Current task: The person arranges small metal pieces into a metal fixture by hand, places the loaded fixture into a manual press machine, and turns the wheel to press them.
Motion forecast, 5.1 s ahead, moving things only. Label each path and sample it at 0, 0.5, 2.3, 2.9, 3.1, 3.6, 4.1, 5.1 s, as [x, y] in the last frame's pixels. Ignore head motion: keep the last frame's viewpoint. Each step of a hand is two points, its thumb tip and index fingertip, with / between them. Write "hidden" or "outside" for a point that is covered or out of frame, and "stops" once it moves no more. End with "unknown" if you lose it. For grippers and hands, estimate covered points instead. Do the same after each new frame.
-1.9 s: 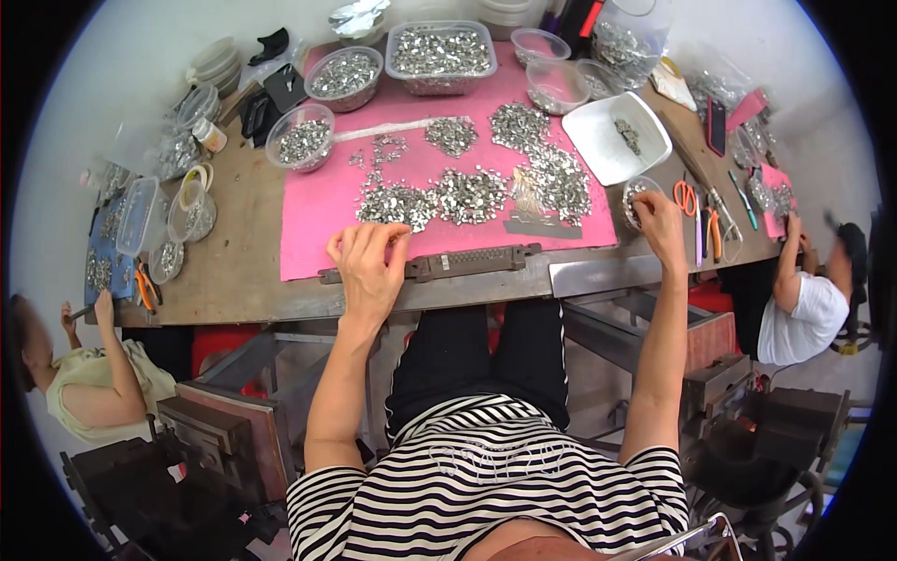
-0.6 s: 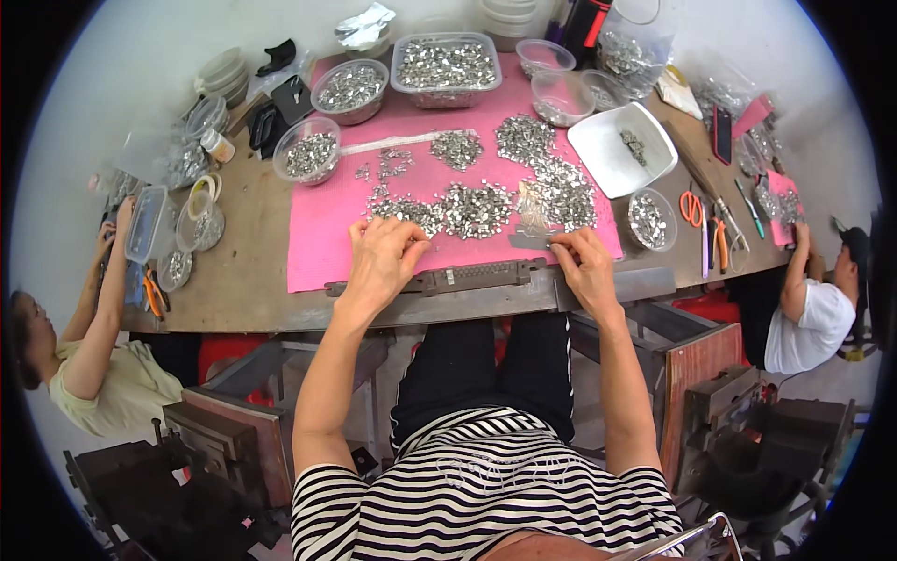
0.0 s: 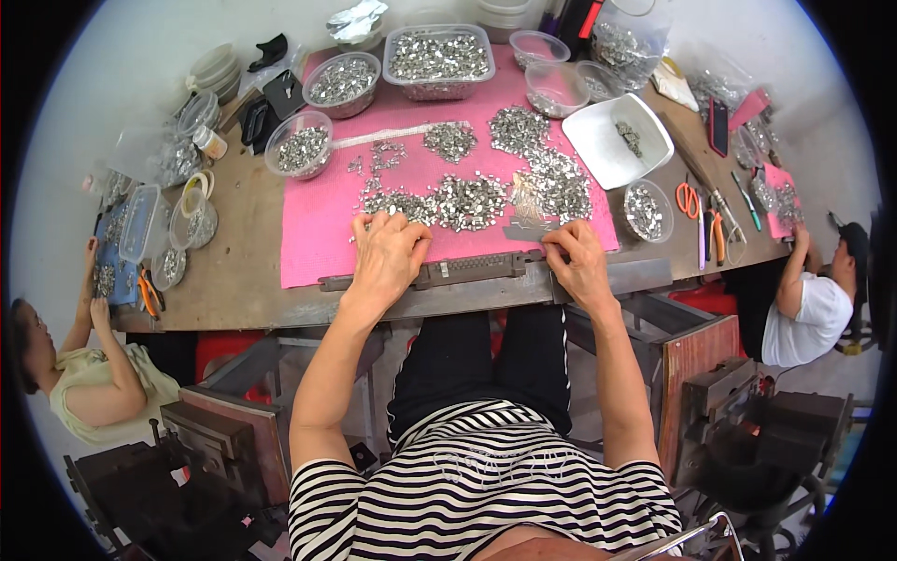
left hand: [423, 240]/[422, 237] [439, 266]/[439, 260] [426, 231]/[422, 228] [427, 241]/[424, 236] [425, 239]/[422, 235] [456, 269]/[452, 265] [425, 245]/[426, 237] [424, 235]/[422, 229]
right hand: [549, 244]/[548, 239] [545, 246]/[546, 241] [463, 240]/[458, 234] [441, 230]/[440, 225] [445, 232]/[449, 230] [474, 266]/[476, 260] [471, 262]/[470, 254] [452, 223]/[450, 221]

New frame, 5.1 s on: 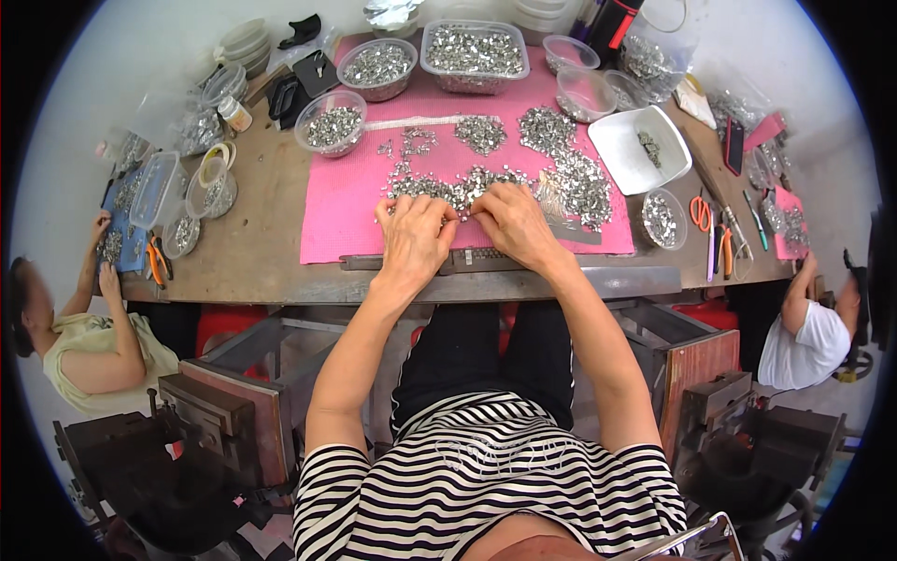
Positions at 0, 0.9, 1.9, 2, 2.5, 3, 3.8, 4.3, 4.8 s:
left hand: [450, 222]/[449, 216] [454, 219]/[452, 214] [450, 227]/[448, 224] [449, 228]/[448, 224] [449, 227]/[447, 223] [477, 247]/[476, 243] [448, 228]/[446, 223] [447, 222]/[445, 217] [460, 218]/[459, 213]
right hand: [479, 213]/[477, 211] [471, 216]/[470, 214] [484, 224]/[480, 218] [471, 216]/[466, 212] [465, 216]/[461, 213] [498, 224]/[501, 220] [487, 237]/[487, 228] [489, 231]/[485, 224] [486, 239]/[481, 233]

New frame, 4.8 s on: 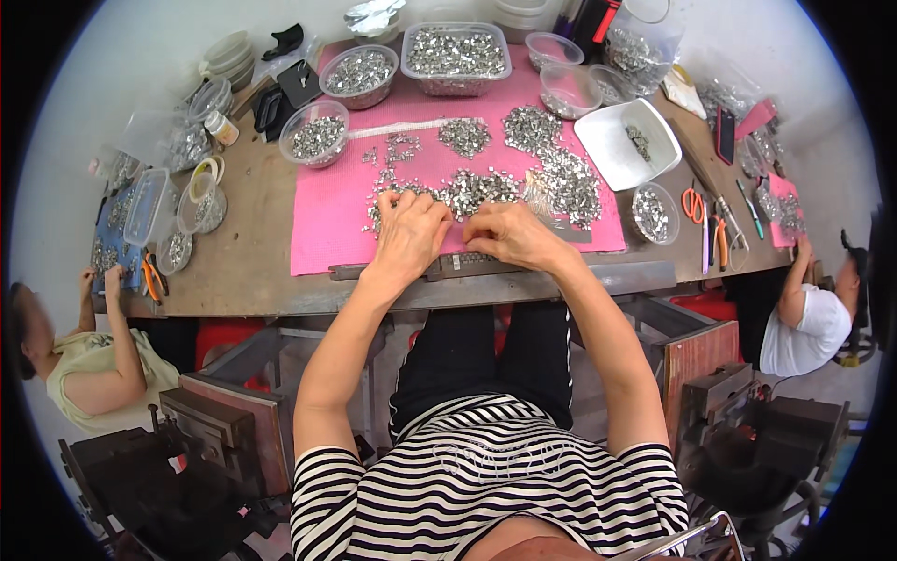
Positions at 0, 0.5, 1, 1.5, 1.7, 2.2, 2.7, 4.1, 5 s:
left hand: [447, 223]/[446, 217] [446, 223]/[446, 219] [466, 254]/[466, 249] [484, 264]/[484, 255] [484, 263]/[485, 255] [479, 262]/[479, 254] [439, 254]/[436, 248] [471, 256]/[464, 244] [490, 260]/[490, 252]
right hand: [475, 243]/[469, 237] [478, 242]/[476, 239] [476, 243]/[474, 238] [493, 229]/[493, 224] [491, 229]/[491, 225] [498, 254]/[499, 246] [485, 238]/[483, 232] [502, 260]/[501, 252] [519, 246]/[520, 242]

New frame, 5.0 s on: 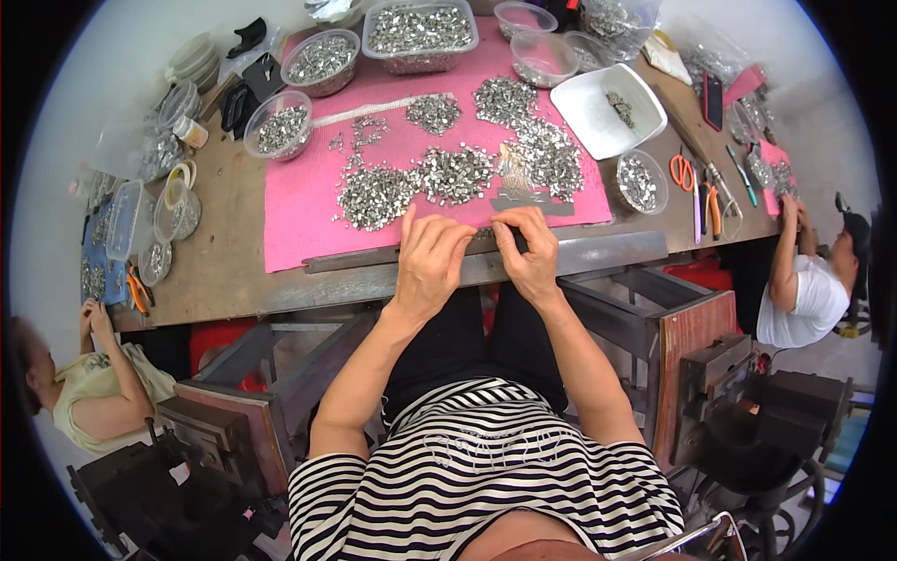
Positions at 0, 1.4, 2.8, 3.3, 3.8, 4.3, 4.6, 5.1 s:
left hand: [468, 240]/[468, 232] [444, 217]/[437, 212] [444, 245]/[442, 232] [452, 227]/[453, 213] [457, 235]/[453, 228] [432, 216]/[421, 210] [428, 210]/[421, 210] [427, 206]/[424, 200]
right hand: [498, 224]/[498, 219] [477, 212]/[472, 205] [466, 223]/[468, 219] [480, 201]/[477, 194] [479, 208]/[484, 206] [473, 225]/[477, 226] [471, 229]/[472, 225] [475, 202]/[479, 196]

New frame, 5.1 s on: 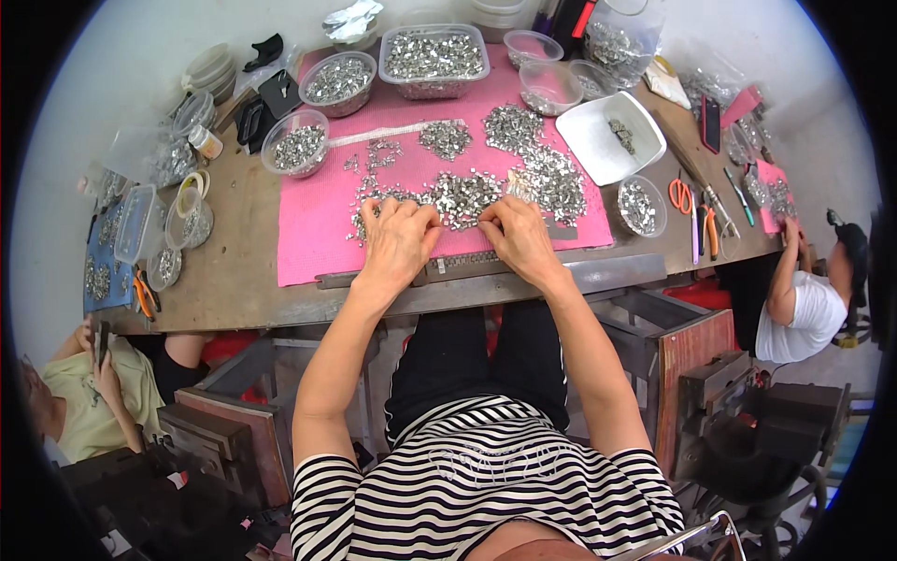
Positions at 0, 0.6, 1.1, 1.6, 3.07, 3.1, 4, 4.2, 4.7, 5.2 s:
left hand: [437, 229]/[434, 223] [440, 227]/[435, 223] [436, 227]/[432, 222] [481, 269]/[480, 256] [436, 230]/[431, 223] [436, 229]/[431, 222] [443, 262]/[439, 255] [445, 267]/[440, 260] [440, 230]/[439, 225] [446, 228]/[443, 222]
right hand: [483, 226]/[487, 220] [480, 262]/[477, 244] [493, 218]/[499, 217] [497, 248]/[497, 228] [490, 227]/[493, 223] [490, 232]/[493, 229] [481, 222]/[483, 217] [482, 225]/[486, 220] [477, 227]/[482, 223] [478, 229]/[479, 224]

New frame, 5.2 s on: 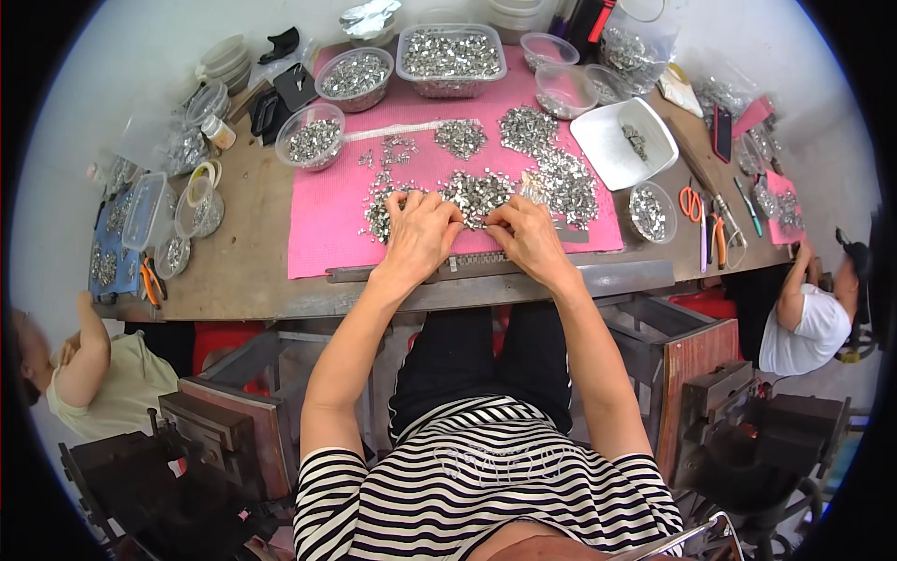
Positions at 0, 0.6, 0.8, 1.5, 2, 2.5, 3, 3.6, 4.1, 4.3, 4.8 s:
long hinged metal fixture: [453, 265] [453, 265] [453, 265] [453, 265] [453, 265] [453, 265] [453, 265] [468, 263] [530, 264] [513, 266] [501, 266]
left hand: [458, 226]/[455, 220] [458, 261]/[456, 254] [466, 257]/[462, 247] [455, 249]/[460, 233] [462, 241]/[458, 237] [462, 237]/[460, 232] [474, 247]/[481, 245] [365, 283]/[353, 259] [494, 278]/[502, 255] [479, 272]/[489, 244] [482, 276]/[485, 253]
right hand: [490, 228]/[491, 224] [513, 253]/[520, 247] [508, 262]/[514, 253] [506, 230]/[502, 224] [498, 234]/[502, 227] [515, 255]/[517, 249] [524, 246]/[523, 241] [537, 252]/[540, 241] [546, 251]/[549, 236] [541, 262]/[542, 254] [548, 212]/[548, 204]

